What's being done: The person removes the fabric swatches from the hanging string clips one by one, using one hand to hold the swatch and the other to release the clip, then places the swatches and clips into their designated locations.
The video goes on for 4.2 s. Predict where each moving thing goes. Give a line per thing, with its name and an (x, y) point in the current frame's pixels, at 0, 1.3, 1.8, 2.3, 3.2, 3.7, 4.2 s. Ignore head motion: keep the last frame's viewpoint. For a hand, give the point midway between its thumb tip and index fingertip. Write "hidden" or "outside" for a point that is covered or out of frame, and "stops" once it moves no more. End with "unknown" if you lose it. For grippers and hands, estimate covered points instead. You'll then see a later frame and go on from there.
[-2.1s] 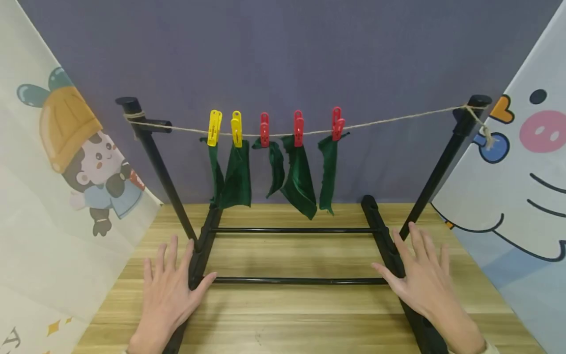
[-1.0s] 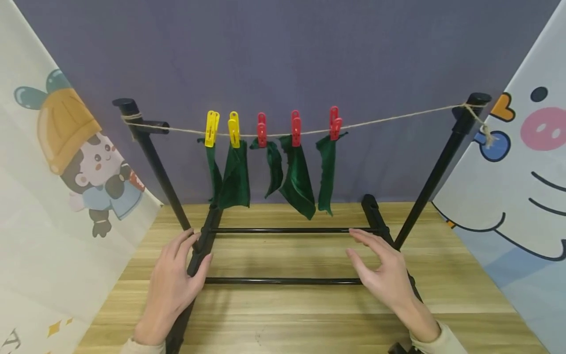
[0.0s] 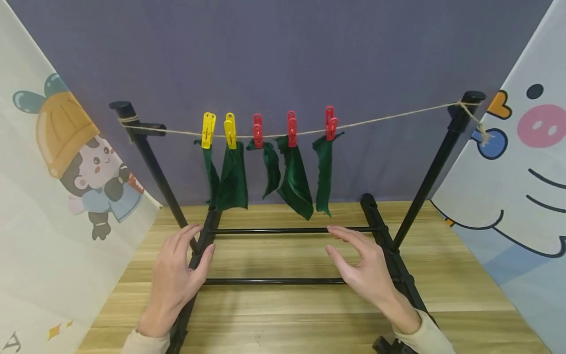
left hand: (207, 239) (211, 210) (209, 204) (210, 198) (201, 176) (191, 160) (189, 144)
right hand: (333, 241) (307, 236) (299, 229) (288, 224) (268, 207) (258, 205) (232, 200)

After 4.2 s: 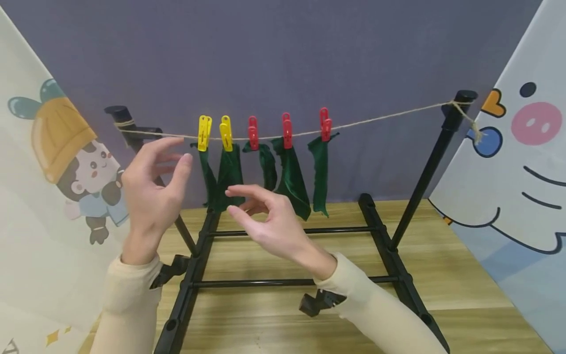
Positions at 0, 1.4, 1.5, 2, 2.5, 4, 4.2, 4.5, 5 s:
yellow clothespin: (204, 133) (204, 133) (204, 133) (204, 133) (204, 134) (196, 130) (192, 126) (184, 123) (179, 125)
narrow green fabric swatch: (209, 178) (209, 178) (209, 178) (202, 179) (204, 181) (207, 181) (207, 183) (209, 186) (211, 192)
left hand: (184, 147) (200, 118) (201, 117) (201, 114) (205, 120) (192, 116) (190, 113) (179, 109) (172, 112)
right hand: (228, 202) (200, 170) (200, 168) (202, 166) (205, 169) (211, 174) (212, 176) (213, 179) (213, 187)

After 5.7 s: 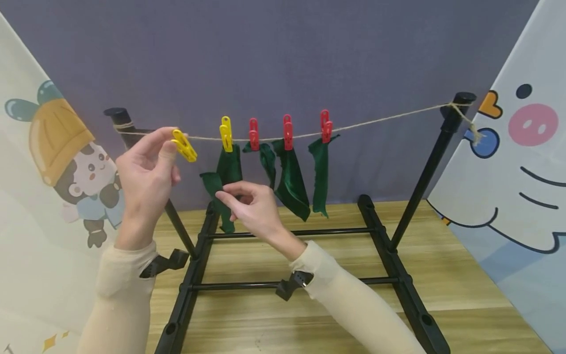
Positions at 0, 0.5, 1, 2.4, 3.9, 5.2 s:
yellow clothespin: (185, 146) (187, 156) (190, 169) (197, 202) (222, 256) (226, 282)
narrow green fabric swatch: (218, 201) (224, 208) (230, 219) (259, 242) (311, 262) (331, 269)
left hand: (178, 135) (181, 148) (183, 163) (191, 199) (213, 251) (221, 281)
right hand: (219, 196) (224, 205) (231, 215) (260, 236) (315, 257) (336, 264)

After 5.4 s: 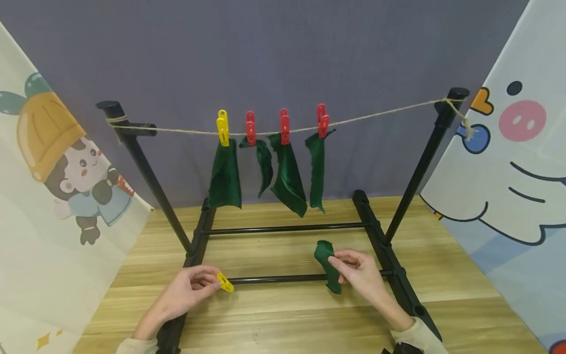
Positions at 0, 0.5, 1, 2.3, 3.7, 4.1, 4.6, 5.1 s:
yellow clothespin: (225, 283) (228, 296) (230, 299) (225, 298) stops
narrow green fabric swatch: (329, 265) (336, 270) (348, 279) (362, 289) stops
left hand: (220, 282) (225, 297) (223, 303) (217, 307) (213, 291) (211, 282) (209, 270) (210, 258)
right hand: (333, 260) (342, 266) (354, 277) (369, 290) (371, 274) (367, 265) (353, 254) (341, 246)

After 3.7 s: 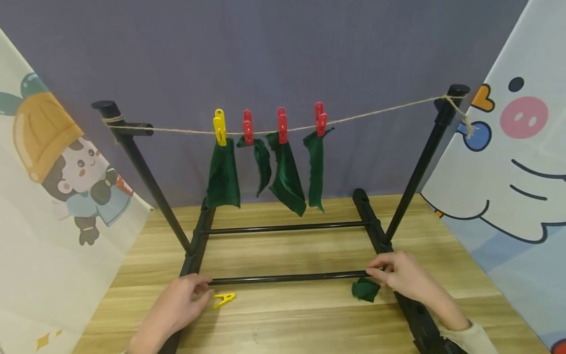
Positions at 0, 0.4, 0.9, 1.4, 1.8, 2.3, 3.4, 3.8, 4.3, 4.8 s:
left hand: (213, 291) (210, 282) (208, 270) (209, 258) (212, 249) (213, 238) (206, 214) (203, 195) (199, 179) (197, 161)
right hand: (371, 273) (367, 264) (352, 253) (341, 246) (333, 241) (317, 236) (283, 228) (274, 223) (260, 209) (252, 196)

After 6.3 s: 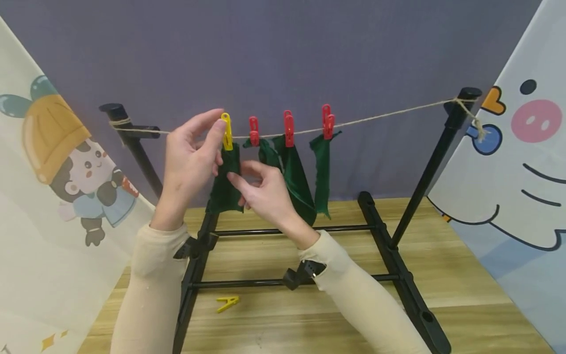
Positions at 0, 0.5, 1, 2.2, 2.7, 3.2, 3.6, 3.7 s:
yellow clothespin: (227, 132) (225, 131) (225, 133) (221, 123) (221, 119) (225, 120) stops
wide green fabric swatch: (226, 182) (229, 181) (228, 185) (232, 191) (234, 200) (235, 208) stops
left hand: (226, 116) (223, 118) (224, 120) (217, 110) (216, 104) (223, 103) (230, 105) (229, 104)
right hand: (230, 171) (231, 173) (230, 163) (235, 173) (235, 181) (236, 190) stops

